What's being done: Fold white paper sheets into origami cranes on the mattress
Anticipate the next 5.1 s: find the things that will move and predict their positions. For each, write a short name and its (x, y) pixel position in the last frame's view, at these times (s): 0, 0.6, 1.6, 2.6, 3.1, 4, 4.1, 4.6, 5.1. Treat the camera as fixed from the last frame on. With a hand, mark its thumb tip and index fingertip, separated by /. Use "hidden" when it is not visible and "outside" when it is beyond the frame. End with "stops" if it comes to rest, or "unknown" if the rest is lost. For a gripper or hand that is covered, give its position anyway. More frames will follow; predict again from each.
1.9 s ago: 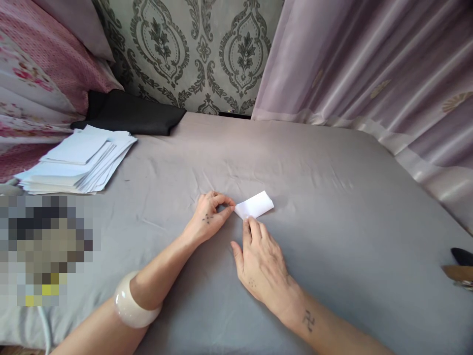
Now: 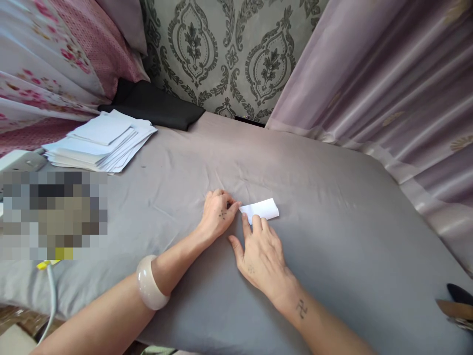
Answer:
small folded white paper: (259, 210) (260, 211) (261, 211) (276, 206) (259, 214) (245, 199) stops
left hand: (238, 202)/(236, 209) (230, 196)/(229, 204) (239, 208)/(239, 212) (256, 235)/(268, 234) (249, 221)/(252, 224) (247, 215)/(255, 210) (250, 217)/(253, 214) (249, 219)/(248, 223) (252, 215)/(244, 221)
right hand: (233, 235)/(243, 214) (237, 237)/(243, 213) (255, 242)/(252, 223) (273, 214)/(268, 219) (273, 217)/(272, 203) (265, 224)/(256, 218) (261, 224)/(256, 220) (265, 226)/(256, 223) (264, 223)/(259, 226)

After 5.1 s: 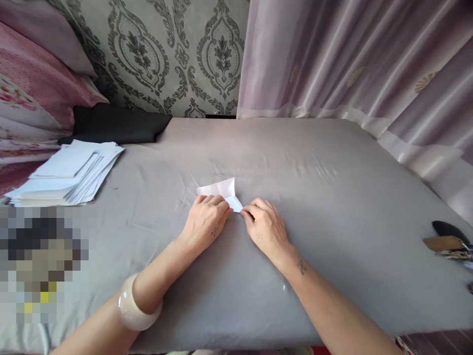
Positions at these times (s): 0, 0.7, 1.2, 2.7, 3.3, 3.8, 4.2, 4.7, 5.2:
small folded white paper: (221, 193) (222, 192) (222, 192) (220, 193) (219, 192) (218, 192) (218, 192) (237, 193) (234, 197)
left hand: (230, 207)/(225, 214) (230, 203)/(223, 211) (230, 204)/(224, 210) (216, 200)/(212, 210) (214, 196)/(211, 206) (213, 196)/(210, 205) (215, 197)/(212, 201) (220, 207)/(225, 206) (205, 215)/(214, 216)
right hand: (244, 211)/(241, 215) (244, 209)/(243, 214) (249, 210)/(251, 214) (234, 227)/(230, 214) (231, 224)/(231, 216) (225, 221)/(226, 206) (218, 223)/(223, 204) (242, 212)/(240, 207) (235, 219)/(230, 217)

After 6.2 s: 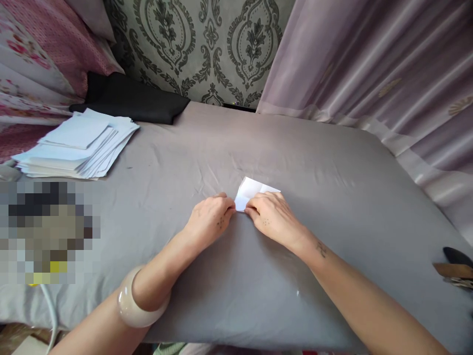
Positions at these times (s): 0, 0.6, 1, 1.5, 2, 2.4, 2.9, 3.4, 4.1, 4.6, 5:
small folded white paper: (253, 193) (246, 192) (243, 191) (243, 189) (244, 190) (253, 195) stops
left hand: (231, 208)/(231, 218) (231, 210)/(231, 217) (231, 209)/(230, 206) (234, 214)/(247, 221) (230, 227)/(240, 229) (231, 222)/(248, 213) (224, 227)/(248, 214) (224, 224)/(248, 215) (246, 233)/(251, 211) (248, 224)/(247, 212) (255, 203)/(242, 207)
right hand: (248, 209)/(247, 214) (246, 205)/(252, 211) (245, 205)/(251, 208) (250, 205)/(248, 205) (248, 206)/(249, 206) (279, 197)/(274, 194) (267, 211)/(266, 195) (263, 214)/(263, 195) (266, 231)/(268, 195) (268, 234)/(270, 197) (270, 230)/(272, 194)

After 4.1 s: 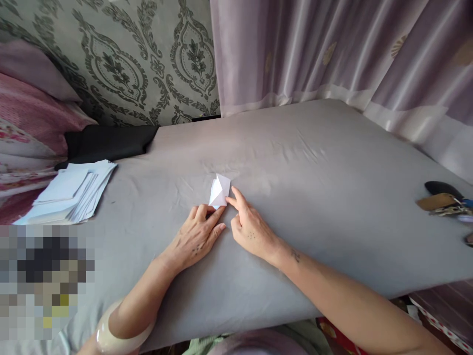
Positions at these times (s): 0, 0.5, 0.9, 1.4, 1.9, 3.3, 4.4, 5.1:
left hand: (222, 226)/(226, 206) (219, 218)/(222, 208) (220, 197)/(215, 204) (215, 200)/(208, 198) (215, 207)/(211, 211) (217, 220)/(226, 206) (210, 204)/(209, 209) (202, 205)/(203, 203)
right hand: (240, 219)/(231, 187) (242, 221)/(233, 188) (243, 217)/(232, 184) (244, 215)/(233, 183) (242, 215)/(227, 185) (243, 216)/(229, 190) (241, 219)/(223, 199) (219, 226)/(216, 205)

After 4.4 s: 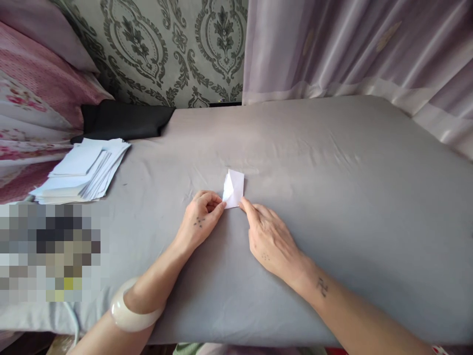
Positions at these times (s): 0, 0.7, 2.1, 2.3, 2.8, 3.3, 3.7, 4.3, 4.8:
small folded white paper: (234, 188) (231, 190) (232, 191) (235, 191) (250, 194) (243, 188) (244, 189) (244, 188) (244, 184)
left hand: (226, 202)/(223, 208) (216, 203)/(217, 200) (215, 202)/(226, 192) (221, 205)/(236, 200) (229, 211)/(246, 201) (243, 206)/(249, 204) (236, 204)/(246, 204) (252, 203)/(248, 210) (251, 197)/(247, 204)
right hand: (258, 224)/(240, 199) (233, 228)/(231, 205) (254, 212)/(243, 212) (262, 212)/(259, 191) (266, 190)/(262, 179) (267, 209)/(252, 208) (271, 207)/(257, 200) (266, 209)/(261, 208) (268, 202)/(265, 209)

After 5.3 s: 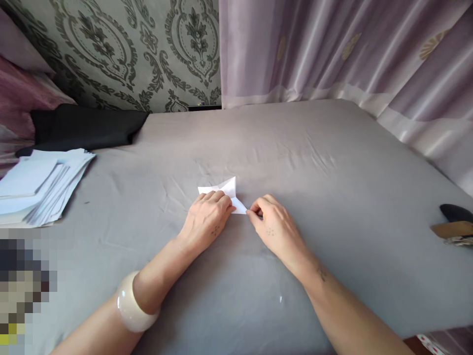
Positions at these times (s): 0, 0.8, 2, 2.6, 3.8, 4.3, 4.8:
small folded white paper: (224, 193) (224, 195) (223, 194) (227, 197) (208, 201) stops
left hand: (232, 205)/(227, 211) (227, 209)/(225, 203) (210, 200)/(214, 192) (214, 206)/(218, 192) (195, 230)/(198, 233) (188, 233)/(192, 237) (190, 225)/(195, 228)
right hand: (253, 211)/(252, 216) (249, 227)/(234, 228) (226, 224)/(227, 203) (236, 226)/(235, 227) (220, 221)/(218, 223) (214, 226)/(213, 227) (208, 221)/(213, 228)

